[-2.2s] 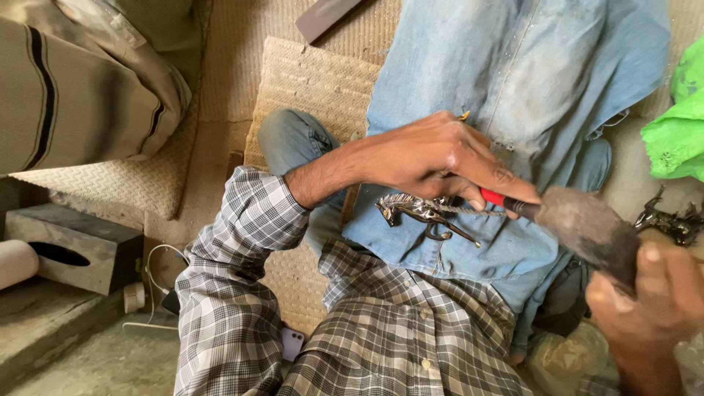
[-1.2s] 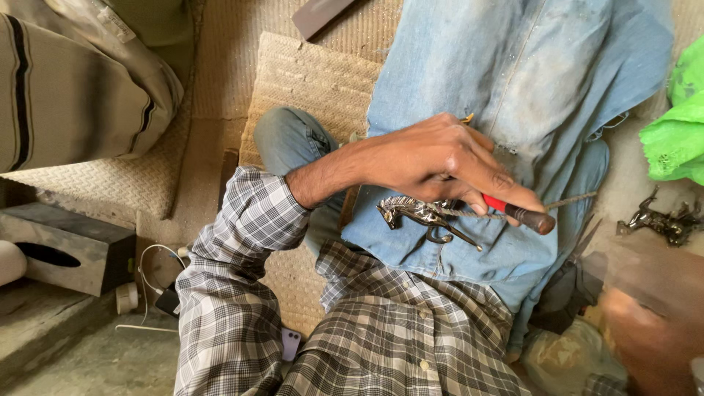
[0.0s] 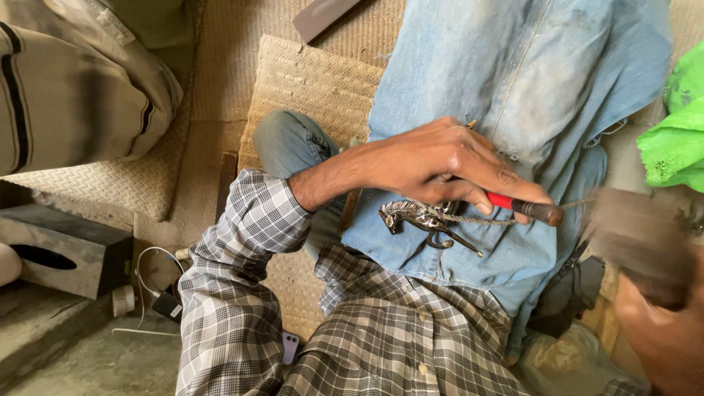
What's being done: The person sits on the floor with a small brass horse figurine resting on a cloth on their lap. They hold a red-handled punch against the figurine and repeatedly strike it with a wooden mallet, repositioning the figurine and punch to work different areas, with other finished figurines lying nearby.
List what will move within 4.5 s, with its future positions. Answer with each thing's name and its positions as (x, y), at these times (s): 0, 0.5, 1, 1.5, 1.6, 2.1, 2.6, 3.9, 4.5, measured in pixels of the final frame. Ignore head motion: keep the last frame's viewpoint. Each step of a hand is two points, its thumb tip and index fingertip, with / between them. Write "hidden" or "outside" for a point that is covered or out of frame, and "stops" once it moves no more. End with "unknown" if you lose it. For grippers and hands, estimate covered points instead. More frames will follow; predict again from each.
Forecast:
red-handled punch: (507, 202) (508, 199) (507, 194) (507, 191) (504, 191) (466, 139) (473, 168) (488, 169) (488, 171)
dark wooden mallet: (644, 244) (673, 246) (633, 243) (671, 232) (673, 284) (634, 210) (649, 204) (672, 142) (655, 153)
brass horse figurine: (431, 215) (432, 214) (432, 213) (434, 213) (433, 212) (441, 198) (436, 208) (442, 208) (444, 207)
left hand: (483, 205)/(543, 196) (490, 212)/(543, 188) (488, 207)/(545, 182) (490, 208)/(541, 178) (487, 205)/(539, 175) (467, 163)/(480, 101) (470, 190)/(500, 139) (479, 193)/(516, 142) (479, 194)/(517, 143)
right hand: (621, 273)/(649, 271) (630, 279)/(627, 273) (625, 279)/(650, 267) (629, 274)/(665, 248) (621, 273)/(667, 244) (575, 248)/(671, 199) (591, 240)/(604, 236) (611, 216)/(636, 203) (600, 213)/(615, 210)

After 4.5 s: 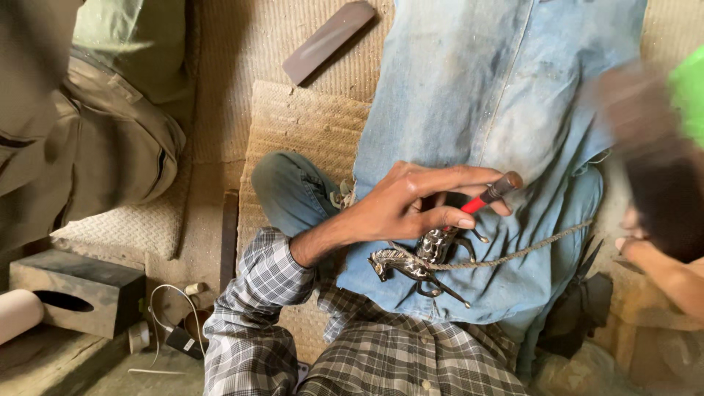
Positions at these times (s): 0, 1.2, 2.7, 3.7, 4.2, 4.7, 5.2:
red-handled punch: (477, 204) (226, 187) (279, 242) (281, 233) (287, 232) (283, 232) (305, 225)
dark wooden mallet: (655, 165) (660, 246) (573, 260) (560, 294) hidden hidden hidden
twisted rope: (480, 264) (480, 264) (480, 264) (480, 264) (480, 264) (484, 232) (477, 215)
left hand: (470, 227)/(504, 176) (244, 182)/(214, 157) (283, 232)/(266, 221) (285, 225)/(271, 216) (295, 224)/(276, 211) (293, 223)/(273, 206) (324, 207)/(332, 203)
right hand: (603, 227)/(618, 224) (633, 226)/outside (552, 254)/(578, 250) (571, 252)/(593, 243) (611, 240)/(624, 217) (662, 159)/(652, 157) (459, 254)/(465, 238)

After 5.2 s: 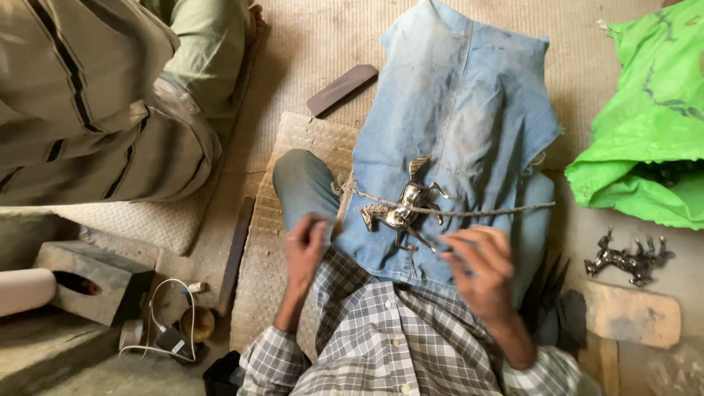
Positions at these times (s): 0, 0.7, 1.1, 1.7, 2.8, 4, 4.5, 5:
red-handled punch: (307, 233) (354, 216) (335, 203) (349, 196) (337, 209) (425, 193) stops
dark wooden mallet: hidden hidden hidden hidden hidden (538, 302) (534, 296) (574, 297)
brass horse figurine: (409, 204) (399, 203) (401, 203) (405, 198) (406, 197) (404, 187) (408, 195) (413, 192)
left hand: (325, 217)/(332, 216) (377, 217)/(367, 210) (363, 207)/(358, 187) (367, 228)/(375, 194) (365, 214)/(359, 197) (426, 216)/(445, 178) (423, 218)/(450, 180) (419, 217)/(442, 177)
right hand: (439, 252)/(443, 237) (407, 234)/(410, 222) (407, 240)/(431, 204) (402, 245)/(426, 197) (411, 240)/(432, 203) (528, 292)/(538, 264) (532, 295)/(550, 269) (547, 318)/(566, 268)

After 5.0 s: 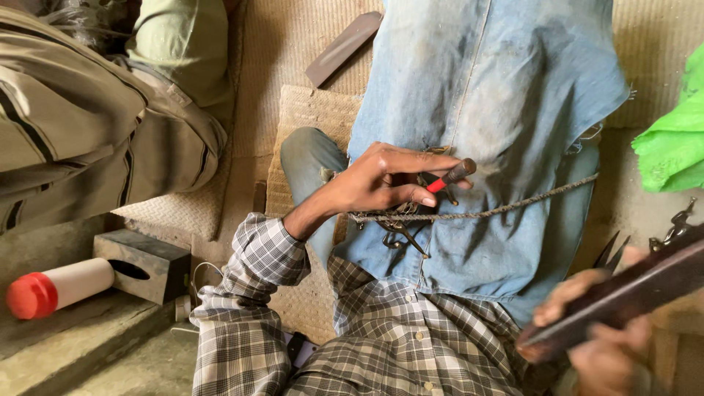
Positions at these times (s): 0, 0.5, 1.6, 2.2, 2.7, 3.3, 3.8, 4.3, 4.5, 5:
dark wooden mallet: (627, 295) (650, 235) (620, 138) (545, 165) (537, 167) (537, 180) (593, 165) (568, 187) (560, 187) (618, 205)
left hand: (435, 207)/(461, 162) (432, 206)/(462, 162) (436, 209)/(465, 165) (438, 206)/(463, 166) (439, 208)/(471, 164) (438, 206)/(470, 167) (438, 205)/(471, 166) (439, 204)/(471, 169) (441, 195)/(463, 167) (432, 197)/(453, 147)
right hand: (588, 320)/(623, 256) (583, 255)/(629, 230) (556, 213)/(589, 170) (553, 217)/(585, 138) (562, 223)/(571, 150) (577, 226)/(598, 154) (592, 229)/(612, 164) (588, 235)/(608, 169) (593, 239)/(609, 175) (547, 241)/(582, 240)

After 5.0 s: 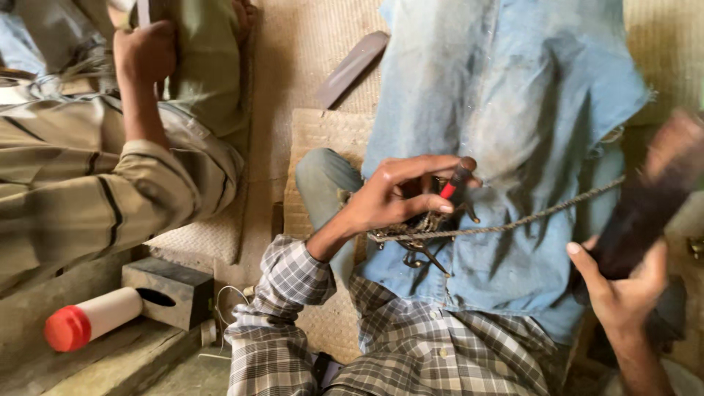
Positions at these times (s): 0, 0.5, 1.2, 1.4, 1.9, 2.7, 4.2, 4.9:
red-handled punch: (449, 189) (449, 188) (453, 187) (453, 186) (441, 166) (462, 184) (454, 165) (459, 169)
dark wooden mallet: (647, 204) (687, 220) (547, 166) (547, 164) (616, 137) (703, 192) (601, 149) (566, 154)
left hand: (450, 209)/(468, 158) (447, 209)/(466, 159) (453, 206)/(476, 157) (453, 205)/(476, 156) (445, 184)/(455, 132) (457, 203)/(485, 156) (456, 184)/(470, 132) (462, 188)/(475, 139)
right hand: (574, 245)/(611, 242) (617, 218)/(638, 216) (576, 217)/(584, 128) (588, 215)/(591, 135) (583, 206)/(635, 123) (636, 213)/(655, 190) (620, 207)/(626, 128) (610, 196)/(598, 125)

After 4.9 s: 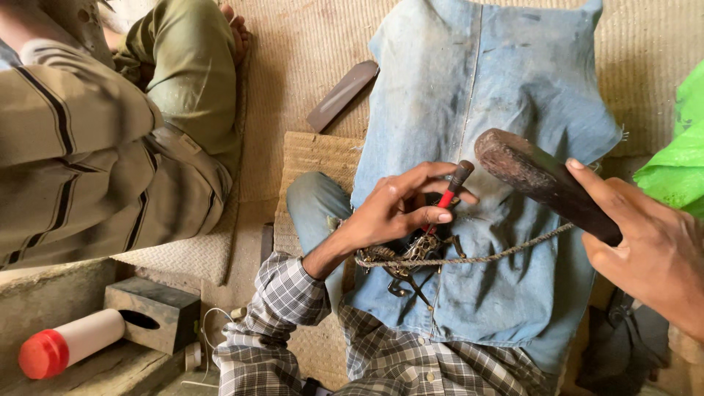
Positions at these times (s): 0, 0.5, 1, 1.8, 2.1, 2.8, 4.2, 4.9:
red-handled punch: (447, 198) (447, 199) (450, 201) (452, 201) (448, 202) (339, 203) (374, 231) (368, 231)
dark wooden mallet: (550, 185) (541, 183) (561, 169) (547, 182) (555, 179) (599, 297) (611, 289) (611, 289)
brass horse figurine: (421, 247) (421, 247) (423, 249) (425, 250) (426, 249) (424, 235) (429, 203) (427, 206)
twisted rope: (476, 260) (476, 260) (476, 260) (476, 260) (476, 260) (476, 260) (472, 263) (477, 275)
left hand: (449, 217)/(462, 169) (451, 217)/(465, 168) (454, 219)/(470, 170) (453, 220)/(472, 170) (450, 220)/(472, 172) (340, 210)/(342, 185) (394, 232)/(382, 220) (388, 232)/(381, 214)
right hand: (593, 227)/(579, 159) (589, 228)/(583, 156) (578, 225)/(563, 133) (594, 232)/(581, 151) (589, 234)/(580, 150) (596, 300)/(627, 247) (526, 243)/(526, 215) (532, 254)/(533, 240)

